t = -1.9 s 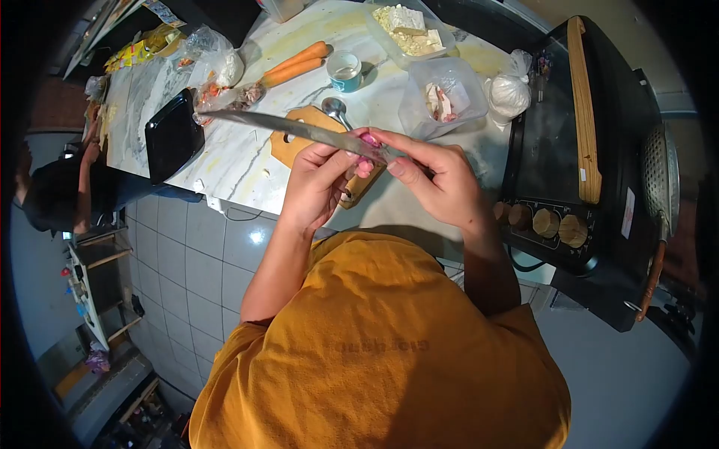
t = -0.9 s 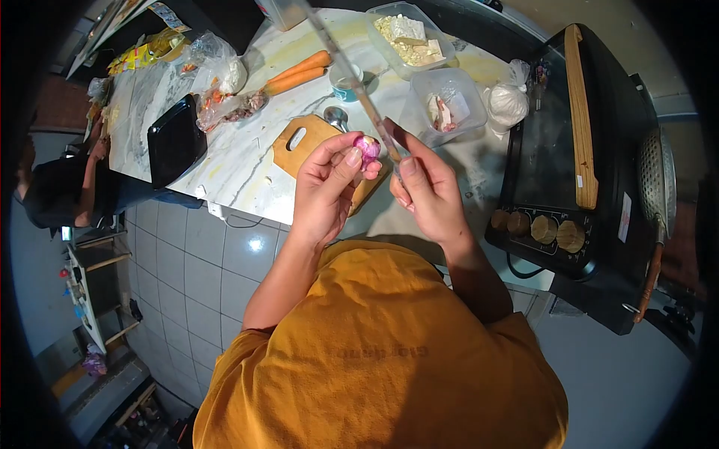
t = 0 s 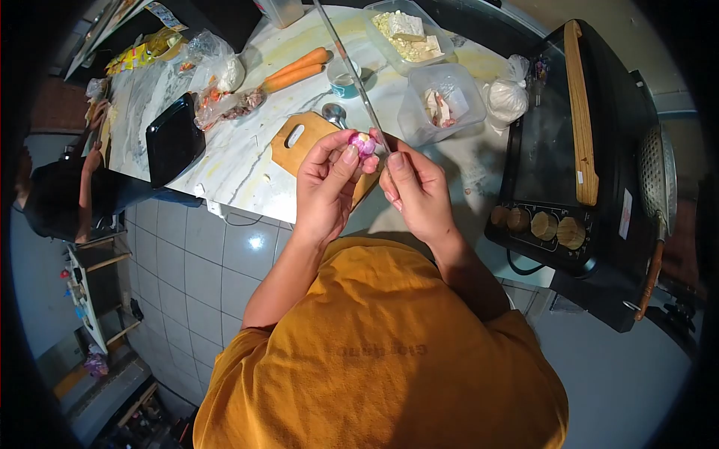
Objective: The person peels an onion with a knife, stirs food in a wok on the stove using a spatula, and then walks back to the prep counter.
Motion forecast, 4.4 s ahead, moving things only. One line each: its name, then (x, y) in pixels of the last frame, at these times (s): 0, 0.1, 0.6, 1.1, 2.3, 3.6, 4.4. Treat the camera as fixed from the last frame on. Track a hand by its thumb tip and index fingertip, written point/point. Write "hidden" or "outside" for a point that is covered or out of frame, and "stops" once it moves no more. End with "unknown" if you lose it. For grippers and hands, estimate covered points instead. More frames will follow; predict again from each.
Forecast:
left hand: (348, 154)/(353, 133) (347, 152)/(351, 133) (348, 150)/(353, 127) (347, 154)/(354, 128) (362, 162)/(356, 142) stops
right hand: (392, 156)/(372, 136) (390, 157)/(371, 138) (405, 150)/(387, 125) (399, 166)/(384, 134) (408, 151)/(385, 167) (395, 165)/(380, 139) (399, 159)/(376, 141)

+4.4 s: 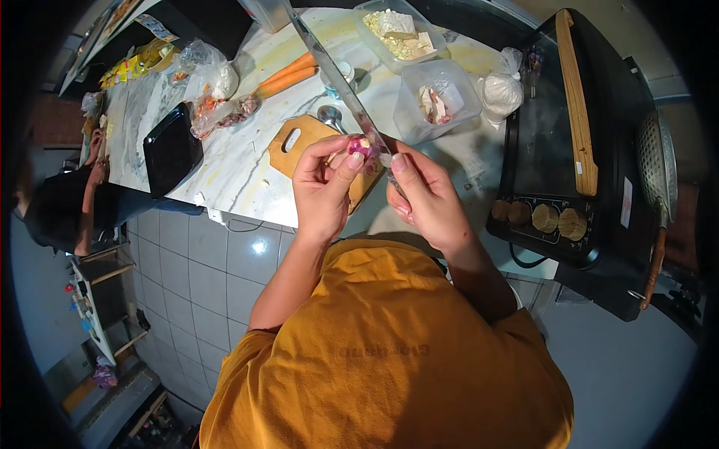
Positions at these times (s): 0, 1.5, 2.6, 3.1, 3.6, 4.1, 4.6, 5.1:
long kitchen knife: (356, 108) (367, 97) (393, 77) (341, 101) (340, 109) (342, 108) (359, 102) (339, 108)
left hand: (355, 161)/(346, 141) (344, 161)/(339, 135) (341, 147)/(350, 125) (352, 159)/(354, 127) (345, 158)/(355, 131) (350, 162)/(352, 135) (351, 163)/(353, 138) (345, 162)/(347, 137)
right hand: (396, 159)/(372, 142) (400, 146)/(375, 147) (424, 128)/(416, 107) (398, 153)/(381, 133) (397, 160)/(378, 139) (395, 158)/(374, 144) (397, 154)/(373, 154) (390, 161)/(370, 145)

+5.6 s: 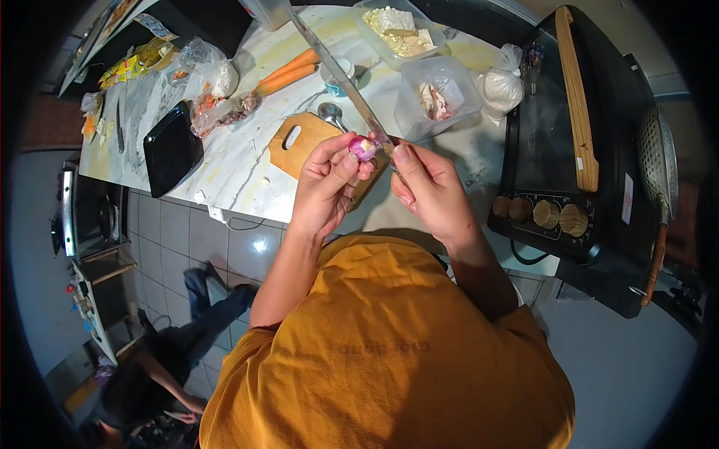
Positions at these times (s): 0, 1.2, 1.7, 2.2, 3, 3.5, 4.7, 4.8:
long kitchen knife: (356, 99) (354, 99) (361, 115) (373, 114) (385, 109) (391, 105) (309, 129) (308, 130)
small purple onion: (363, 148) (361, 150) (351, 164) (356, 165) (367, 153) (368, 159) (351, 150) (351, 151)
left hand: (349, 160)/(351, 134) (350, 150)/(358, 133) (337, 165)/(345, 152) (339, 163)/(352, 152) (357, 165)/(364, 142) (368, 172)/(372, 144) (328, 148)/(348, 142) (330, 147)/(351, 141)
right hand: (397, 149)/(374, 154) (394, 150)/(373, 156) (360, 173)/(361, 153) (368, 169)/(368, 165) (378, 158)/(377, 154) (383, 152)/(377, 154) (374, 175)/(364, 146) (373, 173)/(365, 140)

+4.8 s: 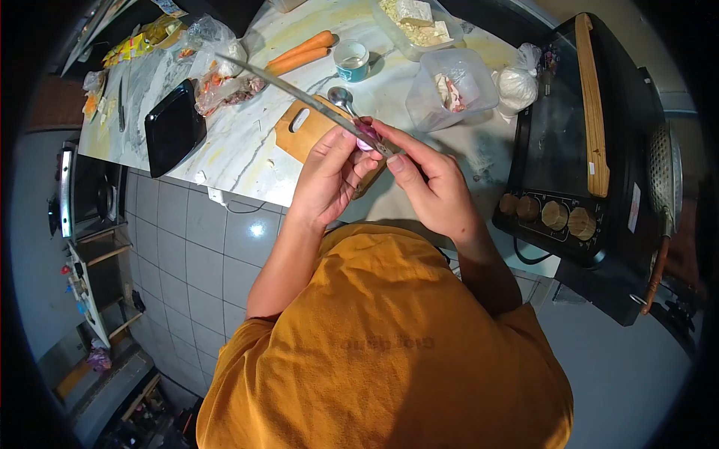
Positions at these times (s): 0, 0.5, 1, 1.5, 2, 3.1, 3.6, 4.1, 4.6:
long kitchen knife: (325, 110) (327, 106) (319, 111) (316, 117) (313, 123) (352, 98) (328, 101) (325, 100) (343, 99)
left hand: (345, 130)/(367, 126) (342, 134)/(355, 117) (342, 137)/(355, 121) (340, 128)/(355, 115) (340, 137)/(354, 120) (344, 136)/(367, 127) (342, 133)/(359, 121) stops
right hand: (391, 160)/(384, 125) (388, 161)/(388, 122) (381, 166)/(377, 130) (398, 150)/(392, 115) (389, 166)/(380, 134) (399, 165)/(382, 144) (389, 168)/(381, 137) stops

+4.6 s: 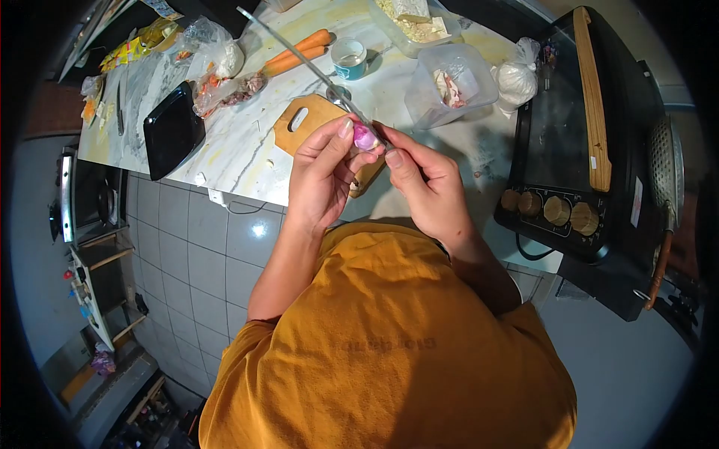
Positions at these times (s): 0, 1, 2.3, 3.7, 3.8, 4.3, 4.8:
long kitchen knife: (340, 97) (419, 82) (341, 79) (360, 79) (346, 90) (334, 97) (356, 78)
small purple onion: (365, 137) (354, 124) (366, 113) (365, 118) (367, 119) (365, 131) (368, 131)
left hand: (340, 129)/(359, 118) (330, 123)/(344, 109) (346, 120)/(347, 107) (347, 130)/(343, 121) stops
right hand: (388, 158)/(381, 134) (436, 120)/(410, 129) (392, 143)/(387, 107) (406, 137)/(400, 107) (401, 146)/(393, 115) (393, 150)/(382, 118) (402, 140)/(384, 124)

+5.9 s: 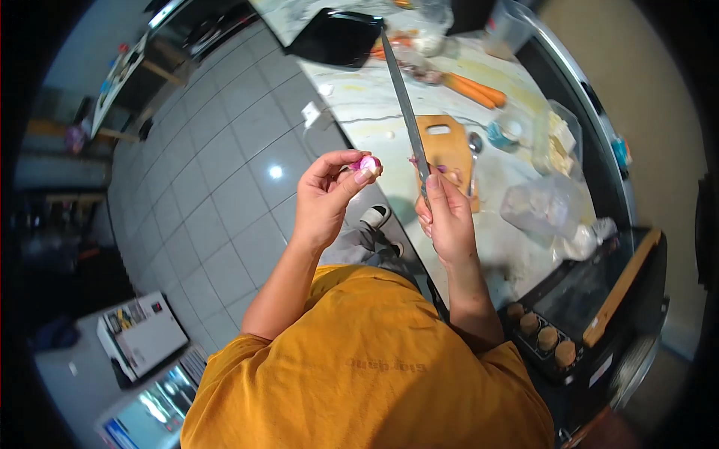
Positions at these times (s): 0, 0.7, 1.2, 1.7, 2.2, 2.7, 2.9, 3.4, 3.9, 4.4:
long kitchen knife: (411, 126) (329, 135) (537, 212) (568, 200) (590, 213) (595, 200) (579, 179) (535, 136) (532, 136) (535, 142)
small purple onion: (366, 166) (258, 184) (384, 182) (475, 204) (496, 187) (510, 162) (513, 156) (520, 169) (515, 179) (530, 173)
left hand: (362, 173)/(359, 155) (253, 189)/(255, 175) (376, 185)/(383, 170) (471, 206)/(476, 193) (493, 185)/(500, 177) (502, 154)/(512, 147) (506, 153)/(514, 144) (514, 167)/(520, 155) (514, 166)/(518, 160) (520, 171)/(522, 160)
right hand: (436, 174)/(413, 160) (343, 182)/(334, 170) (522, 244)/(507, 224) (573, 228)/(561, 231) (570, 236)/(563, 242) (574, 217)/(582, 222) (567, 212)/(571, 198) (531, 198)/(539, 178) (529, 197)/(543, 178) (529, 203)/(545, 181)

